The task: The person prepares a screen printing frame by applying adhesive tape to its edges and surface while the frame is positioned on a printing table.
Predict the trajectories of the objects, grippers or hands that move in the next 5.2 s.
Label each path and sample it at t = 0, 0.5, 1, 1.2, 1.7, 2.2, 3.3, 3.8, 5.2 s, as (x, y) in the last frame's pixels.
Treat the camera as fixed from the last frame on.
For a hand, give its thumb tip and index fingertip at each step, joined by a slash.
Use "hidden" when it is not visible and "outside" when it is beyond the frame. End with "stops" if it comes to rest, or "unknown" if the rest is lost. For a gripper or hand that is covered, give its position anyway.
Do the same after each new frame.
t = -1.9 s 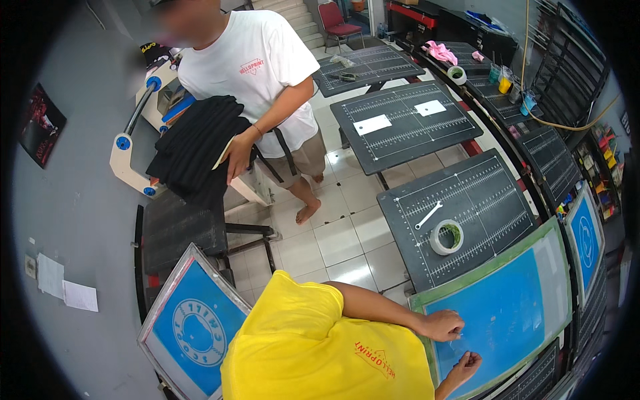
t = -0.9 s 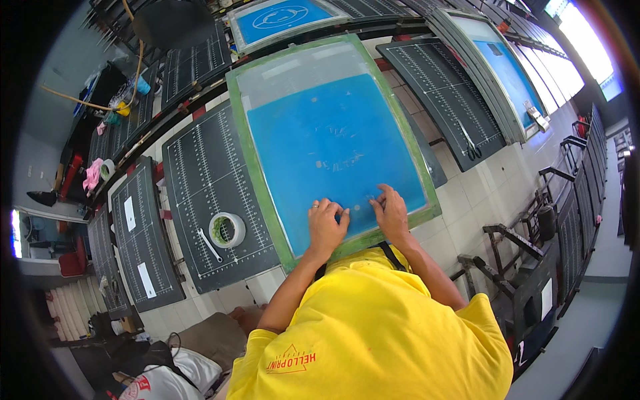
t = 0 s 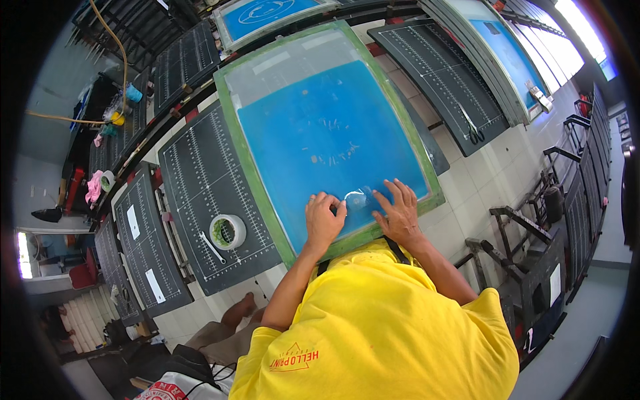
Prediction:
clear tape roll with green core: (227, 231) (227, 231) (227, 231) (227, 231) (227, 231) (227, 231) (237, 230) (259, 239) (229, 296)
left hand: (343, 204)/(336, 210) (342, 203)/(334, 208) (343, 202)/(334, 208) (343, 200)/(333, 208) (335, 204)/(335, 200) (338, 226)/(332, 206) (246, 248)/(242, 241) (274, 260)/(269, 252) (306, 324)/(262, 303)
right hand: (378, 212)/(377, 191) (366, 206)/(369, 179) (348, 225)/(355, 192) (340, 228)/(348, 195) (350, 225)/(350, 197) (380, 201)/(389, 175) (316, 227)/(307, 212) (290, 246)/(279, 236) (390, 284)/(406, 295)

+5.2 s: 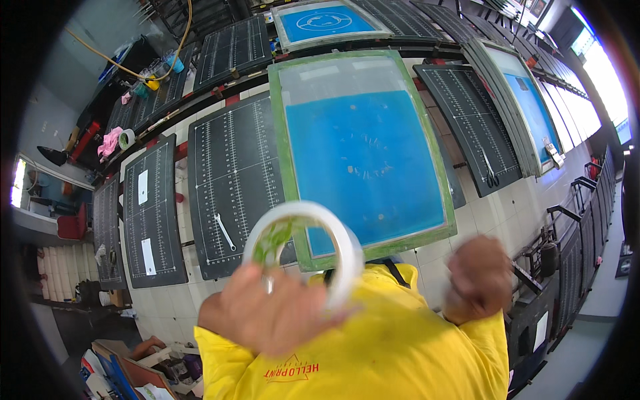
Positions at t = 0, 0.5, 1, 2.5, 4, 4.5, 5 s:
clear tape roll with green core: (303, 258) (341, 324) (247, 206) (250, 216) stops
small clear tape piece: hidden hidden (510, 244) (449, 159) hidden hidden (434, 119)
left hand: (344, 311)/(306, 283) (349, 362)/(319, 332) (265, 212)/(250, 209) (428, 182)/(417, 173) (548, 246)/(549, 243) (484, 202)/(475, 215) (390, 230)/(390, 236)
right hand: (431, 277)/(450, 283) (499, 377)/(508, 378) (504, 232)/(520, 228) (449, 154)/(456, 148) (565, 225)/(572, 209) (567, 226)/(575, 205) (429, 120)/(431, 119)

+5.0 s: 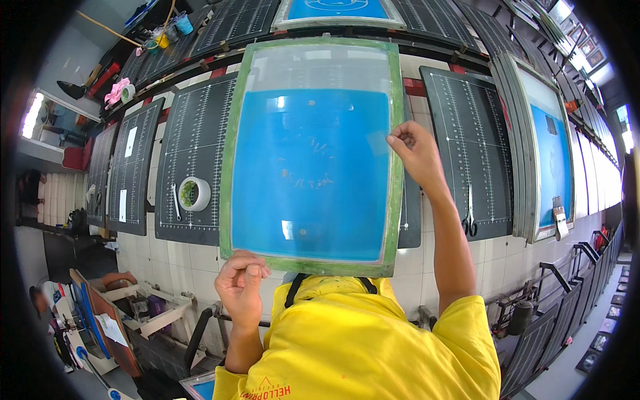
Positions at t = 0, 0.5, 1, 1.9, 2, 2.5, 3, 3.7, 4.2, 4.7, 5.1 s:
small clear tape piece: (378, 142) (363, 145) stops
small clear tape piece: hidden hidden hidden (268, 275) (268, 270) (279, 227) (279, 209) (283, 154) (287, 134) (274, 128) (273, 136)
left hand: (256, 263)/(260, 267) (251, 273)/(255, 272) (254, 271)/(258, 269) (255, 267)/(259, 266) (253, 262)/(257, 257) (267, 226)/(268, 213) (274, 212)/(256, 181) (251, 190)/(236, 165) (245, 166)/(230, 147) stops
right hand: (388, 139)/(394, 138) (364, 140)/(374, 136) (362, 146)/(375, 135) (371, 130)/(395, 109) (369, 140)/(391, 117) (335, 192)/(334, 189) (289, 209)/(291, 203) (291, 154)/(297, 151) (290, 131)/(299, 131) (273, 123)/(285, 122) (271, 133)/(283, 131)

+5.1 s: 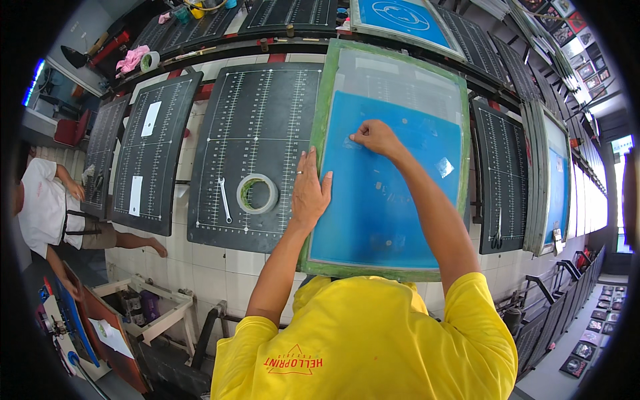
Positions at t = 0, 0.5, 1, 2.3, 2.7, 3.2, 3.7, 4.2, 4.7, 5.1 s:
clear tape roll with green core: (257, 194) (257, 194) (257, 194) (257, 194) (284, 213) (300, 229) (307, 240) (323, 257) (303, 292) (307, 394)
left hand: (329, 172)/(314, 149) (330, 173)/(313, 150) (329, 173)/(312, 149) (261, 208)/(255, 197) (291, 233)/(282, 224) (308, 249)/(298, 237) (314, 263)/(303, 247) (328, 279)/(317, 261) (332, 326)/(308, 321) outside
right hand: (351, 139)/(361, 139) (350, 143)/(362, 135) (356, 164)/(357, 140) (359, 201)/(359, 190) (308, 228)/(304, 208) (321, 244)/(321, 232) (327, 250)/(329, 246) (340, 242)/(343, 237) (411, 308)/(422, 317) outside

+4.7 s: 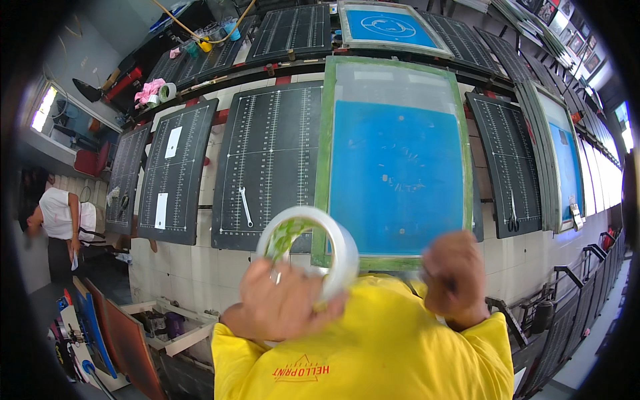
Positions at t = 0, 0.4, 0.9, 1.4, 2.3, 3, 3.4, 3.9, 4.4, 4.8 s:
green-framed blue printing screen: (397, 163) (397, 163) (397, 163) (397, 163) (397, 163) (397, 163) (395, 164) (403, 156) (579, 137) hidden
clear tape roll with green core: (307, 255) (300, 333) (279, 195) (273, 214) (275, 214) (275, 214) (275, 214) (275, 214) (275, 214) hidden
small clear tape piece: hidden hidden hidden (365, 159) (347, 155) (339, 157) (334, 158) hidden hidden hidden
left hand: (338, 289)/(314, 283) (333, 378)/(322, 384) (292, 207)/(279, 202) (298, 220)/(291, 213) (328, 205)/(323, 195) (357, 167)/(354, 143) (334, 166)/(317, 149) (314, 178)/(312, 177) (476, 85)/(476, 75) unknown
right hand: (415, 267)/(425, 269) (463, 374)/(489, 374) (454, 269)/(467, 262) (365, 153)/(374, 147) (344, 160)/(352, 141) (417, 157)/(423, 148) (472, 208)/(475, 207) (480, 207)/(473, 214) (578, 270)/(569, 263) (592, 332)/(594, 319)

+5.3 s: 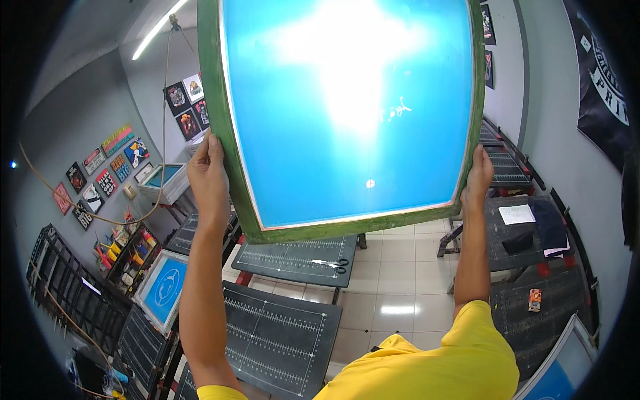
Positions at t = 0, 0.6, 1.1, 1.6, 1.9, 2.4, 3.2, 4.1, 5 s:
green-framed blue printing screen: (350, 62) (352, 37) (333, 23) (310, 19) (311, 34) (300, 67) (323, 105) (284, 154) (345, 154)
left hand: (213, 136)/(216, 125) (195, 96)/(202, 92) (164, 82)/(173, 81) (150, 104)/(158, 101) (157, 123)/(165, 116) (164, 153)/(170, 143) (197, 184)/(198, 169) (189, 246)/(189, 234) (224, 230)/(222, 214)
right hand: (480, 146)/(466, 145) (482, 116)/(468, 115) (475, 78)/(461, 81) (465, 73)/(450, 78) (464, 96)/(449, 99) (449, 124)/(437, 126) (450, 160)/(439, 159) (420, 182)/(410, 190) (447, 205)/(438, 202)

